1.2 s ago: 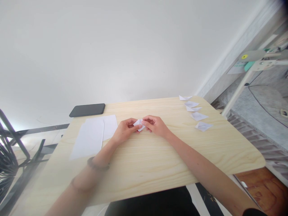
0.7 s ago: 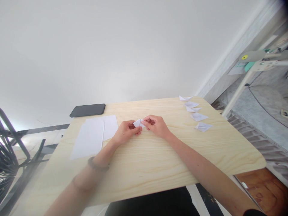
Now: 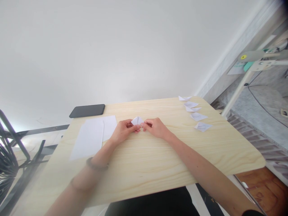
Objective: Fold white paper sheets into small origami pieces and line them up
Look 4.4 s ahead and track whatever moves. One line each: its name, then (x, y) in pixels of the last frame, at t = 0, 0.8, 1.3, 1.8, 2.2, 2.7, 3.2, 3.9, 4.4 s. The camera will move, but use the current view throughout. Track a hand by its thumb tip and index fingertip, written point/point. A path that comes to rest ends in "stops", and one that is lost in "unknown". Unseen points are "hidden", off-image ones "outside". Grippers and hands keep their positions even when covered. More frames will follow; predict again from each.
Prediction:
white origami paper boat: (137, 121) (140, 126) (141, 125) (141, 124) (140, 128) (140, 127) (141, 126) (138, 125) (139, 123)
left hand: (140, 127)/(140, 126) (139, 124)/(142, 130) (142, 129)/(141, 131) (141, 126)/(141, 129) (140, 126)/(141, 125) (139, 124)/(139, 124) (139, 124)/(138, 124) (139, 125)/(138, 124) (136, 120)/(134, 120)
right hand: (143, 125)/(145, 130) (143, 126)/(146, 129) (144, 123)/(143, 125) (144, 121)/(143, 121) (143, 124)/(141, 127) (143, 123)/(141, 126) (143, 122)/(141, 124) (142, 124)/(140, 125) (146, 119)/(142, 119)

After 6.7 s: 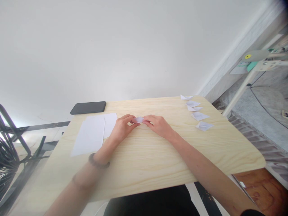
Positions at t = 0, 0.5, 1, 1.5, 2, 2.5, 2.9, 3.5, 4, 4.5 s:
left hand: (139, 124)/(137, 124) (140, 124)/(137, 122) (140, 125)/(136, 119) (140, 124)/(138, 123) (139, 126)/(138, 126) (135, 119)/(138, 122) (140, 126)/(142, 122) (139, 124)/(140, 123) (138, 124)/(140, 124) (138, 123)/(138, 123)

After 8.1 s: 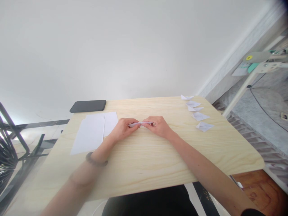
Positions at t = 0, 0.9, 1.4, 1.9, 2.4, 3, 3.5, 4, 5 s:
left hand: (140, 125)/(140, 127) (140, 125)/(141, 127) (139, 126)/(139, 127) (137, 124)/(137, 124) (135, 120)/(136, 119) (135, 120)/(136, 120) (137, 121)/(137, 121) (137, 121)/(137, 124) (136, 121)/(136, 120)
right hand: (145, 124)/(142, 125) (144, 126)/(143, 126) (144, 125)/(142, 126) (146, 125)/(144, 123) (149, 118)/(145, 117) (149, 117)/(147, 119) (146, 121)/(144, 122) (146, 121)/(143, 123) (147, 119)/(146, 119)

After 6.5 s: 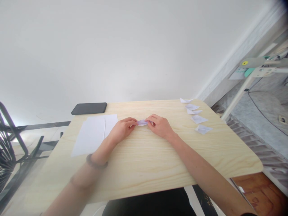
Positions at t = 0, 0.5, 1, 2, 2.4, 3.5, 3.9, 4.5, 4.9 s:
left hand: (135, 126)/(139, 126) (139, 128)/(142, 125) (141, 130)/(142, 126) (141, 130)/(141, 126) (135, 126)/(136, 126) (133, 122)/(135, 120) (132, 121)/(134, 120) (134, 122)/(134, 122) (133, 122)/(133, 121)
right hand: (149, 123)/(145, 122) (148, 127)/(144, 124) (144, 130)/(142, 127) (144, 130)/(142, 127) (145, 128)/(145, 124) (150, 121)/(147, 122) stops

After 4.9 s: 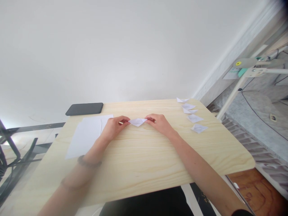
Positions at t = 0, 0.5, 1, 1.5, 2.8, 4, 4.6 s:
white origami paper boat: (138, 122) (138, 122) (138, 122) (139, 121) (169, 100) stops
left hand: (130, 122)/(130, 121) (130, 123)/(131, 122) (129, 123)/(132, 125) (130, 123)/(132, 121) (136, 123)/(138, 120) (102, 125)/(104, 118) (100, 127)/(96, 119)
right hand: (147, 121)/(145, 120) (148, 122)/(144, 121) (148, 121)/(145, 123) (149, 120)/(146, 119) (176, 98)/(176, 99) (137, 121)/(135, 117) (137, 122)/(135, 118)

